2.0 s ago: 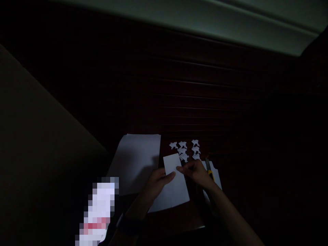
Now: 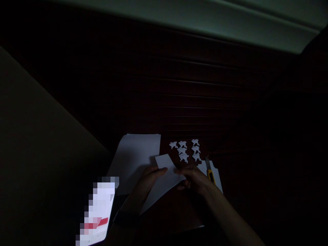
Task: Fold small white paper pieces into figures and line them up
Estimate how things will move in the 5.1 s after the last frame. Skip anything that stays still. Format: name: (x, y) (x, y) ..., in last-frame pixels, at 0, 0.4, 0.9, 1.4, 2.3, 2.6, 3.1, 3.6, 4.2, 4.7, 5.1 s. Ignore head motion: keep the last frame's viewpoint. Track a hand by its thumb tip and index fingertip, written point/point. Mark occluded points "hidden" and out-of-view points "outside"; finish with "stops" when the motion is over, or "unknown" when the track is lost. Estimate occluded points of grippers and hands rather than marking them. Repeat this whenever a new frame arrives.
white folded paper sheet: (165, 182) (163, 179) (163, 179) (169, 179) (180, 199) (177, 194) (173, 183) (179, 189) (182, 182) (183, 176) (182, 194)
left hand: (168, 170)/(170, 171) (165, 165)/(167, 166) (164, 165)/(168, 165) (171, 165)/(173, 165) (173, 181)/(174, 183) (168, 176)/(169, 178) (162, 169)/(163, 170) (172, 178)/(174, 181) (172, 177)/(175, 179) (168, 166)/(169, 164) (174, 177)/(175, 180)
right hand: (178, 171)/(181, 178) (174, 175)/(178, 182) (177, 186)/(178, 177) (181, 169)/(177, 166) (177, 187)/(178, 191) (181, 183)/(178, 186) (188, 171)/(184, 161) (179, 174)/(179, 175) (185, 169)/(187, 169) unknown

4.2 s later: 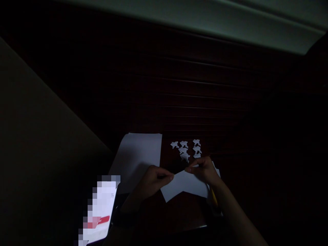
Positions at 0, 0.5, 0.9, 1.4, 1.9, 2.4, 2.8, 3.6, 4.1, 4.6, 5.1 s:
white folded paper sheet: (184, 182) (184, 176) (184, 194) (177, 191) (179, 189) (179, 202) (194, 187) (181, 200) (170, 188) (171, 205) (169, 214)
yellow utility knife: (213, 194) (213, 194) (213, 194) (213, 194) (213, 194) (213, 194) (213, 194) (213, 194) (213, 194) (218, 187) (224, 193)
left hand: (174, 177)/(177, 179) (170, 166)/(171, 164) (175, 177)/(176, 179) (168, 175)/(169, 176) (169, 178)/(170, 181) (175, 189)/(177, 194) (162, 172)/(165, 175) (174, 185)/(176, 188) (154, 185)/(159, 179) (151, 237)/(160, 207) (152, 239)/(158, 218)

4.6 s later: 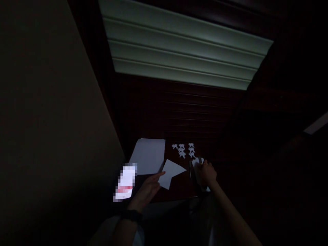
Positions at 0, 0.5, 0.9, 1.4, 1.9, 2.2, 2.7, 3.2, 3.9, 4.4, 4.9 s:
white folded paper sheet: (172, 171) (171, 178) (170, 179) (173, 178) (175, 178) (178, 179) (175, 182) (175, 185) stops
yellow utility knife: (201, 164) (201, 162) (180, 185) (184, 199) (192, 196) (191, 196) (194, 197) (197, 197) (196, 199) (196, 200) (195, 201)
left hand: (161, 185)/(165, 172) (161, 189)/(164, 182) (165, 194)/(164, 183) (173, 196)/(170, 184) (182, 198)/(176, 186) (184, 183)/(187, 174) (186, 183)/(185, 171) (188, 186)/(187, 174) stops
right hand: (199, 165)/(204, 164) (201, 170)/(202, 167) (184, 193)/(182, 189) (190, 202)/(185, 196) (195, 201)/(191, 193) (195, 202)/(191, 192) (199, 204)/(194, 195) (203, 204)/(196, 196) (199, 206)/(194, 197) (200, 209)/(194, 198) (200, 212)/(193, 200)

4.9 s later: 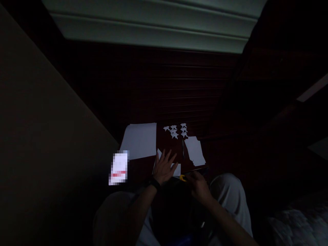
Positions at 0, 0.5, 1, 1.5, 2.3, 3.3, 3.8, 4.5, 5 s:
yellow utility knife: (182, 178) (187, 175) (187, 175) (184, 176) (183, 177) (198, 170) (192, 169) stops
left hand: (178, 164)/(177, 153) (178, 162)/(180, 154) (174, 161)/(180, 156) (174, 167)/(176, 156) (174, 167)/(176, 156) (180, 177)/(179, 161) (175, 175)/(180, 163) stops
right hand: (190, 184)/(184, 175) (193, 179)/(189, 171) (193, 179)/(189, 171) (191, 179)/(186, 171) (189, 180)/(185, 174) (193, 173)/(195, 167) (185, 174)/(188, 169) (185, 172)/(187, 168) (185, 174)/(188, 171)

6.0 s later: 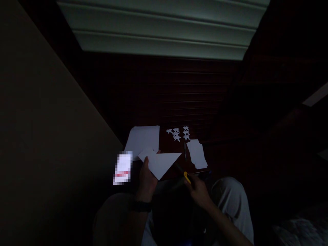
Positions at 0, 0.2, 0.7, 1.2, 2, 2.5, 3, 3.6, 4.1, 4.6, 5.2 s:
white folded paper sheet: (160, 163) (161, 166) (168, 164) (172, 162) (172, 168) (172, 168) (173, 169) (173, 169) (172, 168) (165, 157) (157, 154)
yellow utility knife: (186, 177) (182, 174) (176, 179) (183, 173) (182, 179) (182, 179) (182, 181) (183, 184) (198, 158) (195, 146) (196, 151)
left hand: (149, 158)/(153, 153) (153, 161)/(158, 156) (159, 160)/(161, 157) (159, 174)/(159, 170) (181, 166)/(184, 157) unknown
right hand: (187, 180)/(186, 173) (184, 180)/(184, 169) (181, 186)/(179, 179) (186, 178)/(184, 171) (188, 184)/(187, 178) (189, 185)/(187, 180) (188, 188)/(186, 183) (189, 190)/(187, 186) (198, 162)/(201, 162) (194, 148)/(201, 148) (174, 157)/(176, 162)

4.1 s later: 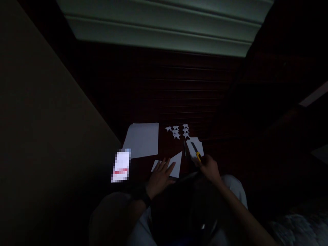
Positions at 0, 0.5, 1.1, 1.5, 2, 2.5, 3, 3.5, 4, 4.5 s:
white folded paper sheet: (172, 166) (165, 155) (156, 151) (151, 149) (169, 147) (189, 143) (187, 142) (184, 140) (171, 153) (171, 154)
yellow utility knife: (198, 156) (195, 145) (197, 149) stops
white rectangular paper offcut: hidden hidden (165, 152) (205, 147) (204, 148) (202, 149) (201, 147) (200, 143) hidden hidden
left hand: (174, 180)/(176, 164) (159, 167)/(161, 161) unknown
right hand: (198, 160)/(201, 160) (194, 146)/(200, 146) (174, 155)/(176, 160) (211, 151)/(210, 153) (208, 153)/(208, 156) (207, 152)/(205, 150) (204, 151)/(202, 149) (200, 146)/(198, 146) (181, 149)/(181, 153) (189, 144)/(189, 147)

